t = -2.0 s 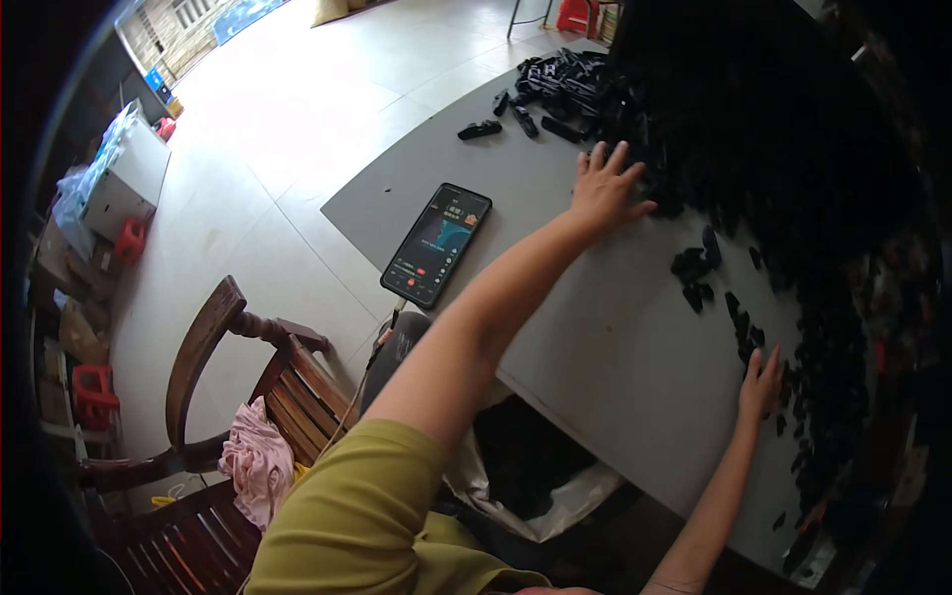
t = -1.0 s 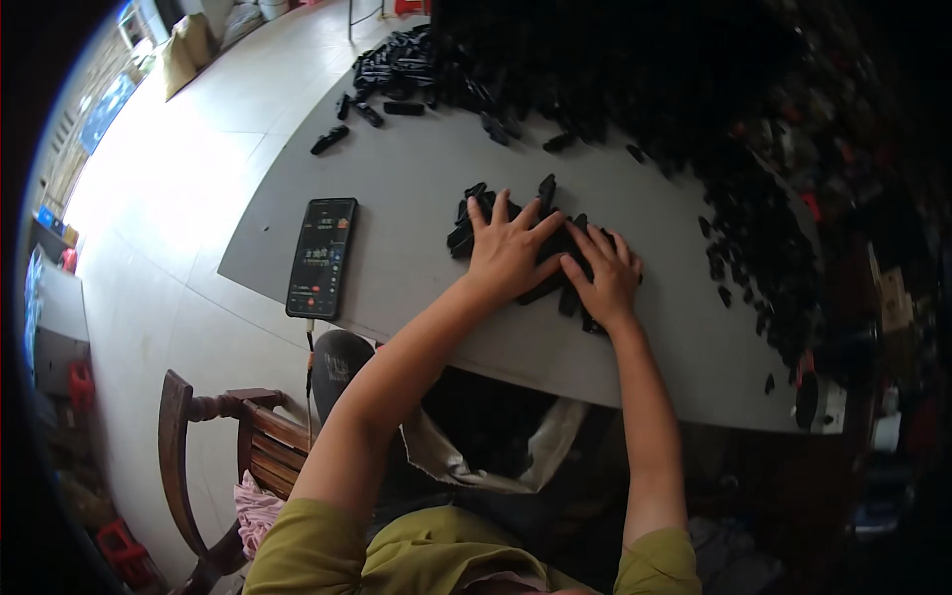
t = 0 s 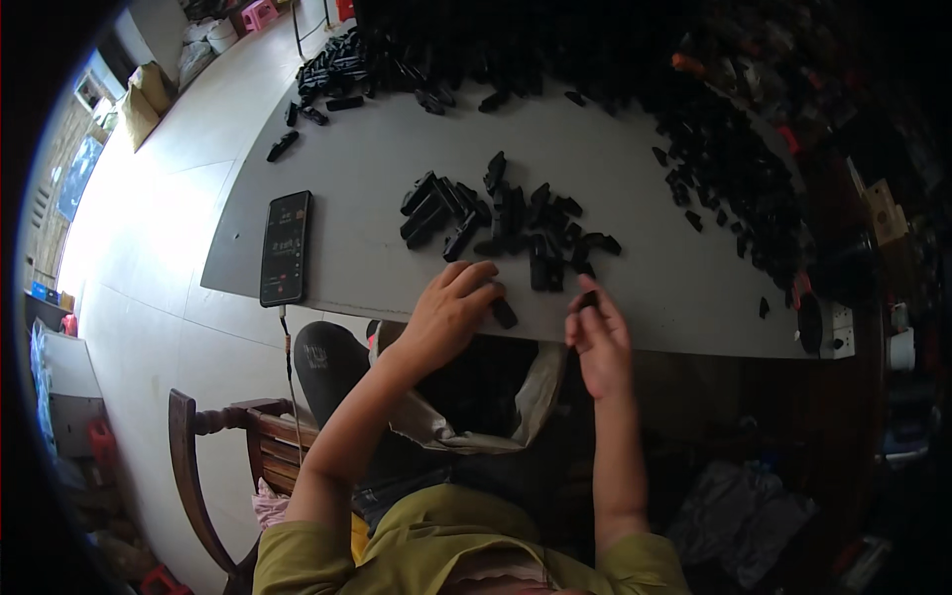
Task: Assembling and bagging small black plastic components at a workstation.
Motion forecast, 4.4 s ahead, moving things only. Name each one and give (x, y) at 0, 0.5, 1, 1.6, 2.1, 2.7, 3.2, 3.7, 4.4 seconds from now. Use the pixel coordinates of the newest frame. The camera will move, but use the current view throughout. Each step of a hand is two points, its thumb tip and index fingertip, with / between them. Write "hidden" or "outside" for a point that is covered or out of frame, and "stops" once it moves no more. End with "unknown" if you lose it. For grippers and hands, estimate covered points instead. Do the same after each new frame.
long black plastic shell: (501, 309) (493, 312) (519, 324) (519, 324) hidden hidden hidden hidden hidden
small black plastic insert: (586, 302) (533, 325) hidden hidden hidden hidden hidden hidden hidden
long black plastic shell: (497, 245) (497, 245) (497, 245) (483, 272) (486, 314) (499, 317) hidden hidden hidden
small black plastic insert: hidden hidden hidden (552, 280) (526, 321) (546, 329) hidden hidden hidden
long black plastic shell: hidden hidden hidden hidden (528, 261) (528, 261) (528, 264) (504, 298) (497, 313)
small black plastic insert: hidden hidden hidden hidden (548, 270) (548, 270) (551, 273) (546, 310) (536, 324)
left hand: (483, 313)/(499, 293) (490, 326)/(497, 305) (490, 313)/(500, 291) (472, 296)/(478, 269) (478, 323)/(485, 302) (478, 327)/(488, 307) (502, 279)/(523, 258) (501, 309)/(505, 290) (497, 318)/(501, 300)
right hand: (583, 310)/(578, 279) (524, 340)/(529, 307) (535, 312)/(544, 288) (550, 289)/(557, 272) (514, 329)/(517, 304) (528, 339)/(532, 310) (546, 286)/(551, 256) (538, 315)/(542, 290) (533, 326)/(540, 306)

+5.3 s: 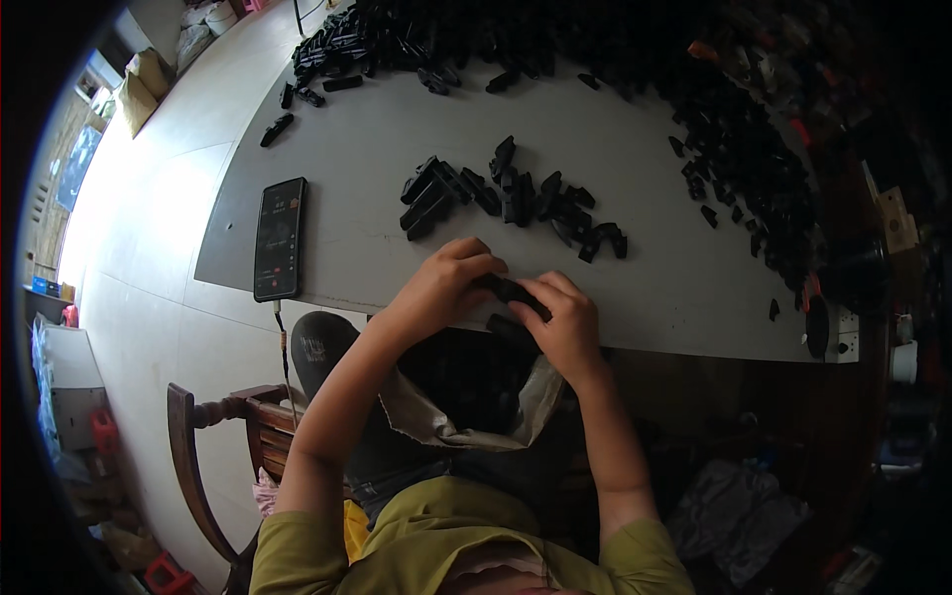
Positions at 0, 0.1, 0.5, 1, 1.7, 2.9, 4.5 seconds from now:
long black plastic shell: hidden hidden (430, 220) (435, 239) (505, 298) hidden hidden
small black plastic insert: hidden hidden (590, 248) (593, 265) (554, 303) hidden hidden
long black plastic shell: hidden hidden hidden hidden (470, 242) (487, 291) hidden
small black plastic insert: hidden hidden hidden hidden hidden (612, 237) (570, 276)
left hand: (480, 295)/(500, 274) (480, 296)/(491, 273) (482, 303)/(489, 280) (427, 261)/(424, 235) (485, 308)/(497, 286) (490, 303)/(492, 280) (476, 249)/(480, 223)
right hand: (518, 302)/(523, 279) (520, 309)/(525, 284) (510, 324)/(516, 293) (580, 267)/(589, 249) (539, 309)/(541, 282) (517, 288)/(515, 264) (561, 282)/(566, 247)

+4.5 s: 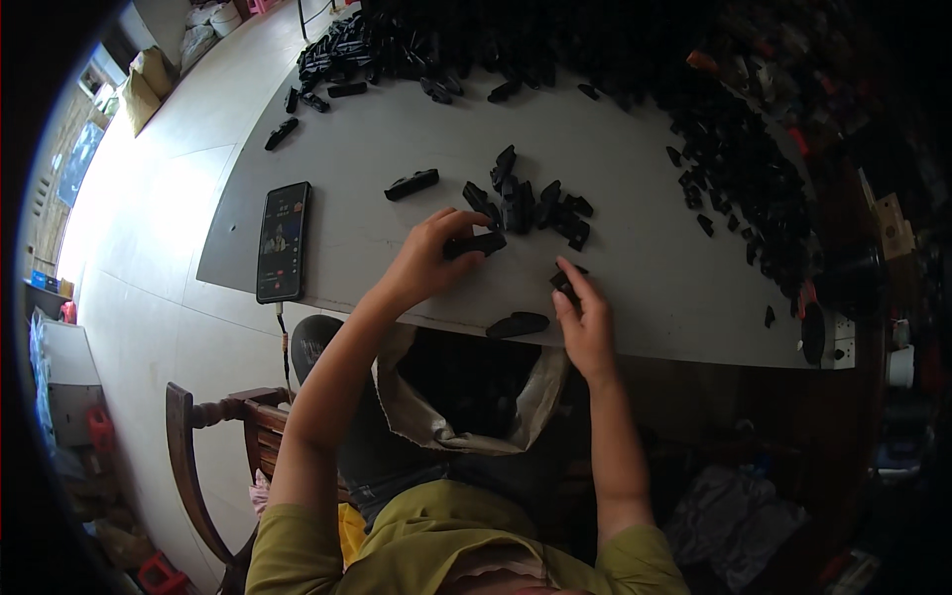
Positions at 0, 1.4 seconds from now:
long black plastic shell: (474, 245) (497, 322)
left hand: (475, 255)/(479, 231) (487, 277)/(496, 252)
right hand: (558, 289)/(563, 255) (526, 303)/(537, 274)

